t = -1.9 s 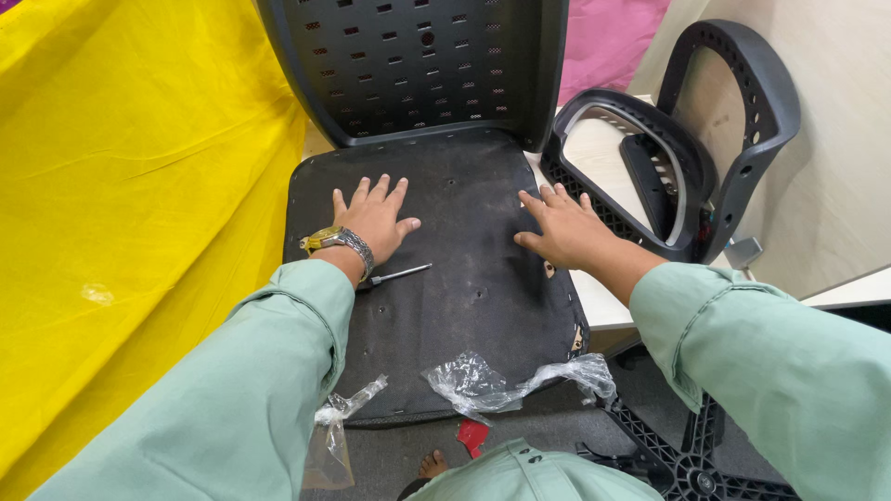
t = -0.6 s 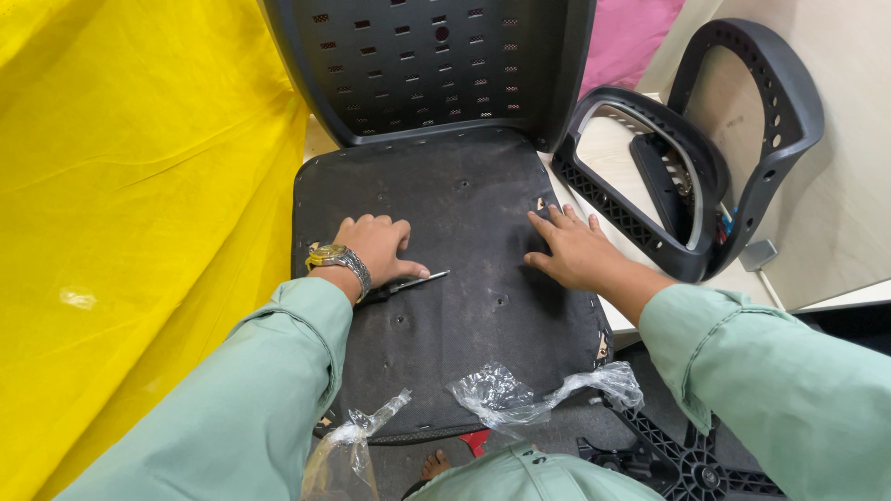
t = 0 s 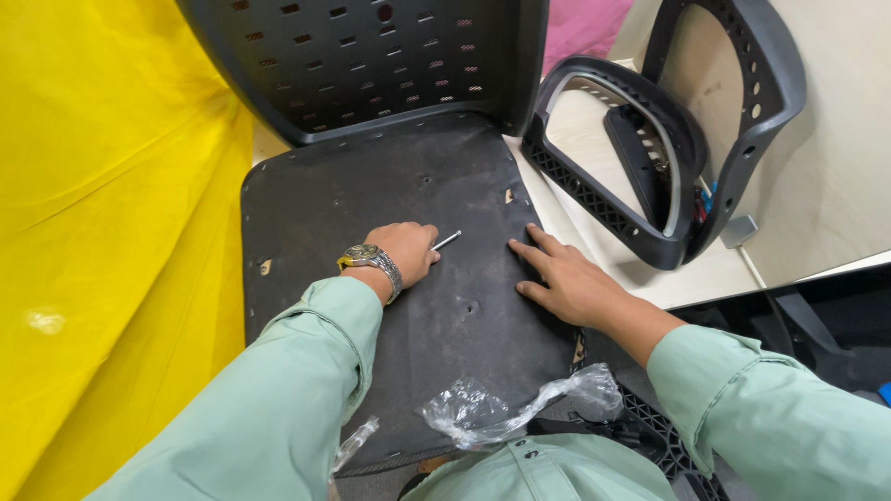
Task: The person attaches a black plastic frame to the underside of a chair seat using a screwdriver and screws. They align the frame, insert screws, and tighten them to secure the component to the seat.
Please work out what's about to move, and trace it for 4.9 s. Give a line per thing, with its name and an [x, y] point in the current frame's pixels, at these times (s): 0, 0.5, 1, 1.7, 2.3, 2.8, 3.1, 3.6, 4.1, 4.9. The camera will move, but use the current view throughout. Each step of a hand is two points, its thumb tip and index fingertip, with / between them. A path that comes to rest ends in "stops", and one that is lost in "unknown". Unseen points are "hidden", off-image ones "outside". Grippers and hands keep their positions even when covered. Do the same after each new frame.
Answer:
black-handled screwdriver: [418, 256] [484, 227] [486, 227] [479, 228] [445, 224] [390, 257] [370, 270] [369, 258] [360, 268] [361, 269]
black plastic loop armrest frame: [610, 164] [610, 164] [609, 159] [600, 135] [581, 203] [555, 232] [561, 222] [570, 244] [559, 244] [572, 253]
left hand: [438, 255]/[427, 247] [502, 227]/[488, 221] [506, 227]/[488, 225] [501, 226]/[485, 227] [464, 213]/[456, 216] [409, 256]/[406, 245] [425, 278]/[424, 237] [419, 268]/[423, 234] [464, 285]/[450, 237] [553, 254]/[552, 232]
right hand: [523, 290]/[516, 242] [559, 269]/[537, 241] [608, 223]/[620, 210] [583, 158]/[600, 168] [592, 236]/[581, 239] [532, 275]/[536, 273] [542, 276]/[553, 272] [544, 295]/[560, 289] [526, 291]/[544, 288] [661, 213]/[671, 198]

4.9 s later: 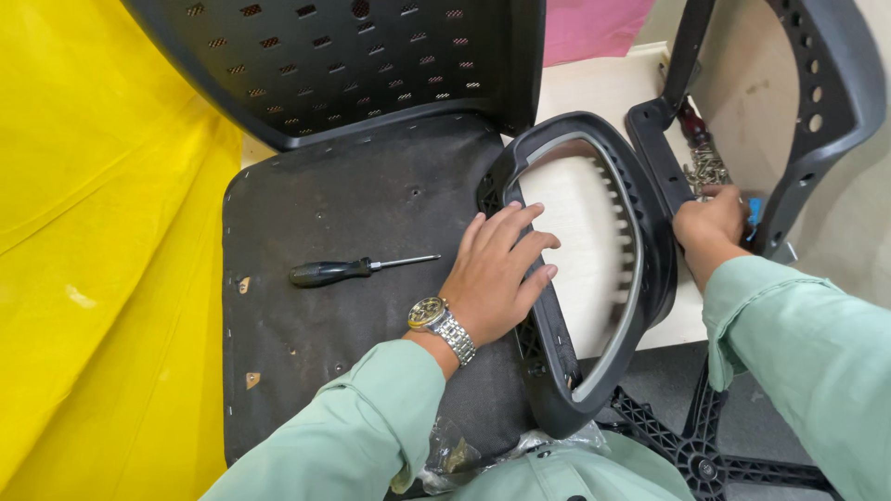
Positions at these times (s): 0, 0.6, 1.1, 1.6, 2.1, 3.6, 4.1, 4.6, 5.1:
black plastic loop armrest frame: [574, 271] [568, 252] [568, 252] [568, 252] [568, 252] [568, 252] [568, 252] [599, 232] [632, 268]
black chair seat: [379, 292] [379, 292] [379, 292] [379, 292] [379, 292] [379, 292] [379, 292] [379, 292] [376, 268]
small metal screws: hidden hidden hidden hidden hidden [571, 181] [498, 269] hidden hidden
left hand: [549, 273]/[551, 247] [512, 269]/[497, 225] [493, 263]/[480, 229] [492, 262]/[481, 230] [491, 265]/[480, 234] [469, 228]/[471, 235] [481, 271]/[469, 289] [528, 292]/[543, 277] [592, 301]/[557, 278]
right hand: [694, 212]/[708, 194] [710, 170]/[733, 162] [708, 174]/[713, 169] [710, 164]/[710, 157] [717, 132]/[723, 137] [575, 191]/[579, 195] [497, 270]/[500, 263] [593, 279]/[599, 288] [667, 308]/[640, 315]

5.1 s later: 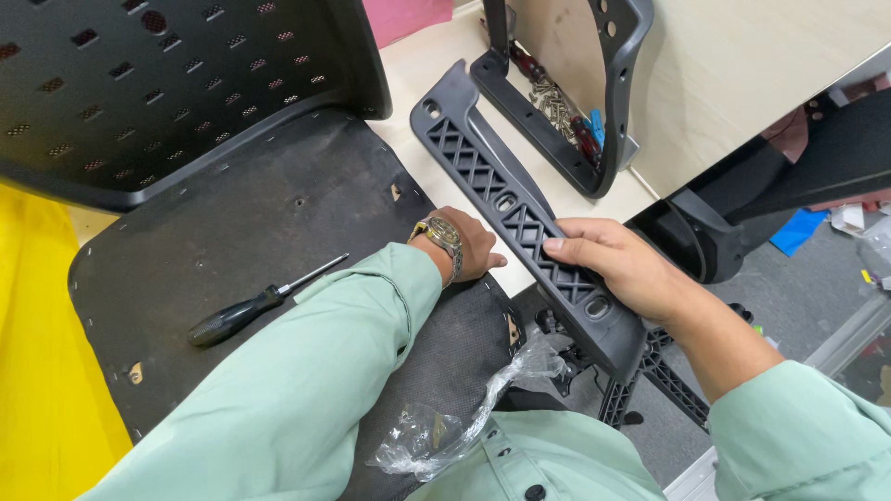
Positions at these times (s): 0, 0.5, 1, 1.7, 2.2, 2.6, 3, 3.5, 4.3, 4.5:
black-handled screwdriver: [260, 302] [260, 302] [260, 302] [260, 302] [260, 302] [144, 330] [50, 352] [44, 362] [380, 314] [384, 313]
black plastic loop armrest frame: [522, 223] [490, 230] [483, 261] [478, 256] [459, 268] [476, 267] stops
black chair seat: [285, 306] [294, 310] [290, 307] [303, 281] [303, 300] [291, 307] [295, 325] [297, 322] [282, 328] [282, 328]
black mesh chair backrest: [174, 77] [174, 77] [174, 77] [174, 77] [174, 77] [174, 77] [174, 77] [174, 77] [174, 77] [168, 99]
left hand: [500, 264]/[465, 255] [455, 228]/[441, 223] [434, 246]/[441, 293] [445, 211]/[441, 259] [402, 231]/[400, 271] [70, 319]/[64, 339] [58, 333]/[48, 360] outside [313, 285]/[295, 288] [315, 282]/[288, 279]
right hand: [555, 246]/[537, 261] [514, 272]/[496, 280] [471, 263]/[489, 286] [473, 207]/[447, 248] [464, 248]/[476, 276] [460, 253]/[460, 280] [452, 261]/[463, 293] [451, 266]/[467, 292] [435, 198]/[479, 122] [374, 103]/[394, 59]

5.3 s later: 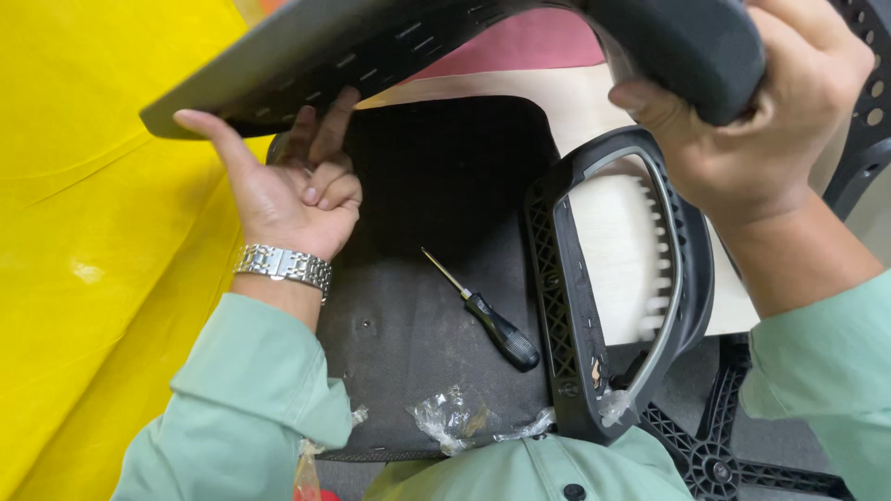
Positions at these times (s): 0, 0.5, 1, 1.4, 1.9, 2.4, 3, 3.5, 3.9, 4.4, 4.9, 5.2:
black mesh chair backrest: [432, 31] [545, 137] [815, 281] outside [880, 480] outside outside outside outside outside outside outside
small metal screws: hidden [343, 232] hidden hidden hidden hidden hidden hidden hidden hidden hidden [705, 450]
left hand: [173, 122]/[312, 118] [334, 157]/[334, 191] [508, 272]/[512, 306] [634, 340]/[615, 382] [609, 472]/outside outside outside outside outside/[726, 476] [673, 443]/[655, 427] [706, 424]/[700, 410] [715, 472]/[711, 466]
right hand: [621, 99]/[684, 67] [672, 282]/[726, 263] [835, 410]/outside outside outside outside outside outside outside outside outside outside

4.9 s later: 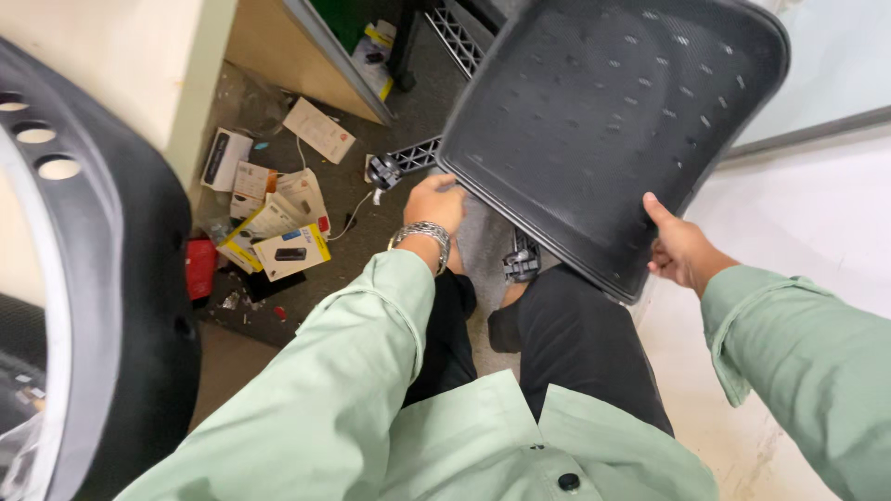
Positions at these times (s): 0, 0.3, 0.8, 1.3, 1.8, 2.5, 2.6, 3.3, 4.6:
black plastic loop armrest frame: [97, 278] [97, 278] [97, 278] [97, 278] [97, 278] [97, 278] [202, 279] [141, 287] [121, 272]
black chair seat: [20, 397] [20, 397] [20, 397] [20, 397] [20, 397] [20, 397] [20, 397] [20, 397] [172, 363]
black mesh chair backrest: [613, 125] [634, 117] [598, 102] stops
small metal screws: hidden [490, 199] [491, 209] [492, 225] [233, 321] [118, 366] [125, 367] hidden hidden
left hand: [461, 193]/[455, 183] [508, 205]/[507, 200] [538, 206]/[539, 206] [497, 248]/[509, 245] [165, 371]/[173, 366] [90, 369]/[111, 353] [100, 372]/[117, 354] [65, 311]/[97, 294] [79, 226]/[82, 227]
right hand: [654, 201]/[656, 230] [612, 199]/[654, 182] [615, 198]/[603, 204] [494, 198]/[478, 201] [251, 334]/[219, 344] [130, 328]/[126, 265] [143, 325]/[152, 257] [76, 342]/[82, 326] [124, 314]/[165, 288]

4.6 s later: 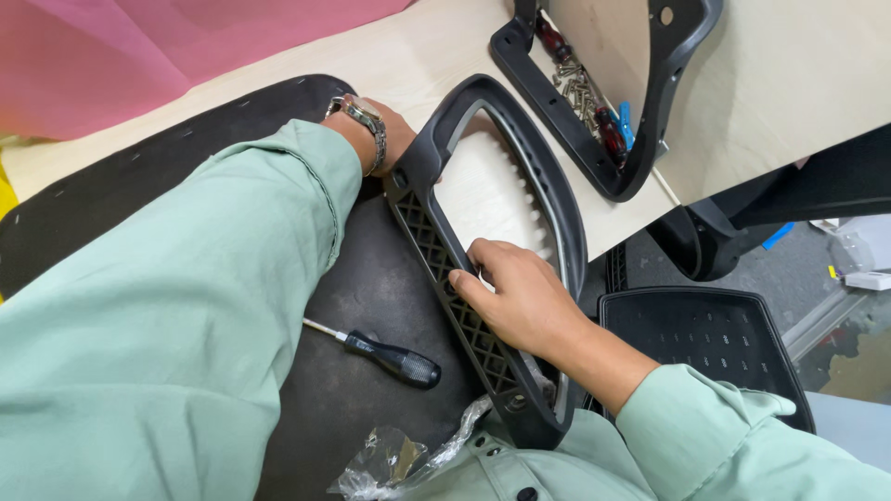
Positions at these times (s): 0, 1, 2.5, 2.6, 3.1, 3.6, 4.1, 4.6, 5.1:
black-handled screwdriver: [368, 347] [326, 457] [483, 299] [480, 308] [498, 321] [545, 288] [513, 297] [508, 301] [482, 301]
black plastic loop armrest frame: [484, 250] [489, 288] [488, 284] [492, 286] [508, 294] [493, 283] [467, 290] [465, 286] [448, 280]
black chair seat: [327, 292] [286, 328] [286, 328] [286, 331] [286, 340] [288, 319] [283, 335] [282, 344] [278, 345]
small metal screws: hidden hidden hidden hidden hidden hidden [489, 468] [501, 487] [499, 485]
left hand: [380, 150]/[373, 149] [314, 327]/[333, 322] [427, 450]/[484, 481] [421, 449]/[482, 457] [433, 439]/[480, 435] [443, 452]/[484, 447] [459, 435]/[494, 430] [472, 454]/[500, 460] [474, 452]/[487, 464]
right hand: [457, 278]/[481, 279] [422, 310]/[459, 307] [452, 296]/[471, 307] [441, 314]/[458, 309] [456, 319]/[457, 321] [493, 259]/[490, 267] [464, 273]/[466, 279] [444, 255]/[458, 264] [434, 261]/[439, 259]

